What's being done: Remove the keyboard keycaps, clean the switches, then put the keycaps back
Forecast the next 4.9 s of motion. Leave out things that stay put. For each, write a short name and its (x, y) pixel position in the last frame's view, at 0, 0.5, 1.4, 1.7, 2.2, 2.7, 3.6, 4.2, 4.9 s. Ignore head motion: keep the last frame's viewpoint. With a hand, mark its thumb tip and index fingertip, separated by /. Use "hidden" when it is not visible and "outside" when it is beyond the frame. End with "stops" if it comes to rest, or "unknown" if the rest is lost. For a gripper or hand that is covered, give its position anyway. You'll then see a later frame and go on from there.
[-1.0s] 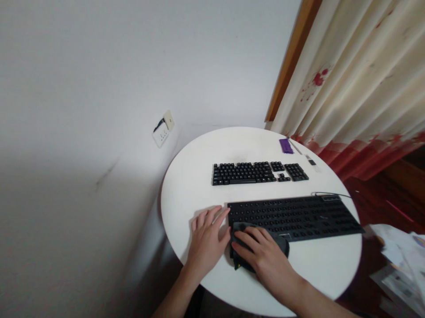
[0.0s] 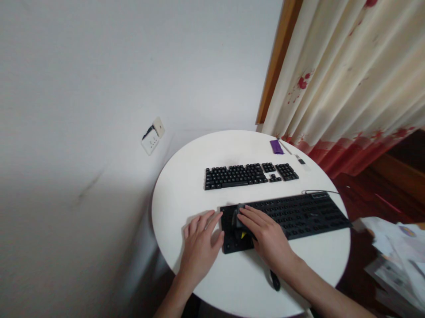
gray and yellow cleaning cloth: (248, 226) (254, 221) (250, 220) (292, 215) (281, 217) (336, 210) (303, 217) (303, 219) (292, 220)
right hand: (260, 231)/(237, 216) (254, 218)/(240, 213) (250, 215)/(238, 212) (290, 206)/(278, 202) (283, 212)/(267, 204) (336, 203)/(325, 193) (302, 210)/(289, 201) (304, 210)/(291, 201) (295, 216)/(281, 205)

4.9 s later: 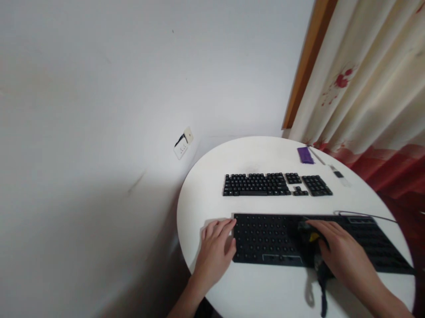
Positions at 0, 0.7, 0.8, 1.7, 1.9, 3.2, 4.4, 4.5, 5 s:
gray and yellow cleaning cloth: (319, 244) (321, 244) (320, 244) (316, 243) (307, 239) (328, 237) (291, 245) (284, 249) (341, 240)
right hand: (324, 240)/(306, 224) (326, 239)/(309, 224) (326, 238)/(309, 223) (320, 236)/(306, 223) (307, 237)/(292, 221) (334, 227)/(318, 211) (297, 261)/(270, 238) (287, 266)/(256, 246) (350, 234)/(331, 213)

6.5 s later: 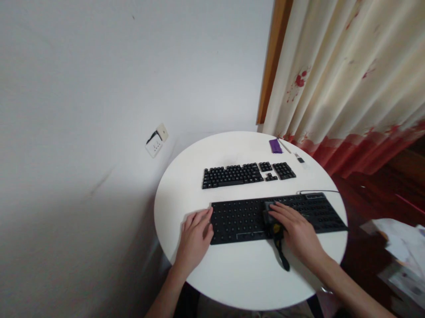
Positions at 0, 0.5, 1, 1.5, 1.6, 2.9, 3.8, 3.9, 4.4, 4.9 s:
gray and yellow cleaning cloth: (280, 223) (256, 223) (287, 221) (258, 226) (265, 225) (269, 223) (274, 221) (281, 218) (272, 227) (311, 215)
right hand: (290, 227)/(268, 212) (259, 231)/(239, 218) (295, 224)/(275, 212) (251, 234)/(233, 223) (264, 231)/(245, 220) (270, 230)/(253, 218) (277, 225)/(261, 211) (281, 221)/(266, 206) (275, 235)/(253, 222) (317, 220)/(301, 200)

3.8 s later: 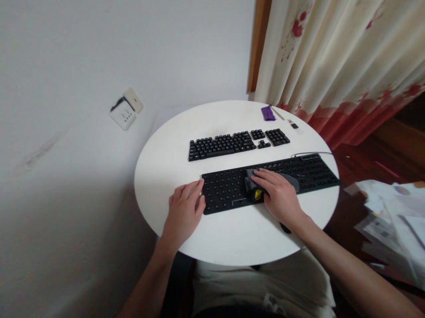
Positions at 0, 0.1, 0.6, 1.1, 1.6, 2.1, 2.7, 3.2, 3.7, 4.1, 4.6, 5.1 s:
gray and yellow cleaning cloth: (267, 185) (274, 182) (264, 191) (304, 176) (308, 183) (305, 182) (291, 185) (276, 190) (254, 195) (253, 194) (270, 186) (271, 184)
right hand: (269, 189)/(252, 177) (274, 185)/(258, 172) (268, 198)/(245, 188) (311, 180)/(295, 162) (318, 189)/(299, 174) (307, 189)/(287, 171) (292, 193)/(274, 175) (275, 198)/(256, 187) (243, 199)/(229, 190) (237, 195)/(230, 192) (274, 190)/(253, 179) (269, 183)/(254, 179)

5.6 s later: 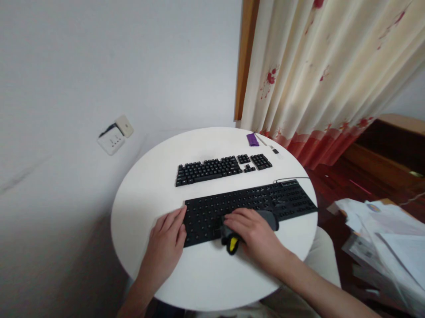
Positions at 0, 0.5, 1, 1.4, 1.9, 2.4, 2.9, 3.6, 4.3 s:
gray and yellow cleaning cloth: (246, 228) (302, 221) (304, 222) (317, 222) (337, 220) (297, 209) (269, 225) (269, 215) (255, 216)
right hand: (245, 230)/(225, 224) (312, 228)/(291, 210) (311, 232)/(289, 212) (328, 234)/(306, 212) (343, 223)/(327, 206) (302, 215)/(284, 198) (268, 226)/(252, 226) (273, 219)/(254, 204) (256, 221)/(235, 214)

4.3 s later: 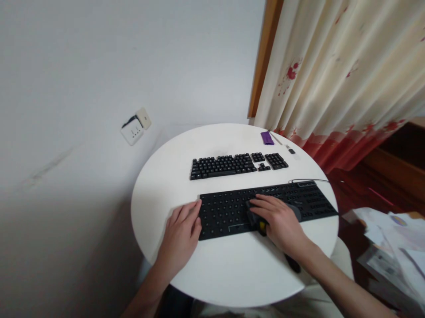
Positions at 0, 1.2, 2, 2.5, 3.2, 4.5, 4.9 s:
gray and yellow cleaning cloth: (270, 215) (309, 192) (308, 195) (297, 194) (225, 210) (342, 208) (326, 210)
right hand: (271, 220)/(249, 212) (319, 193)/(300, 176) (309, 193)/(293, 186) (290, 187)/(284, 188) (215, 210)/(211, 211) (341, 204)/(323, 190) (337, 216)/(314, 197)

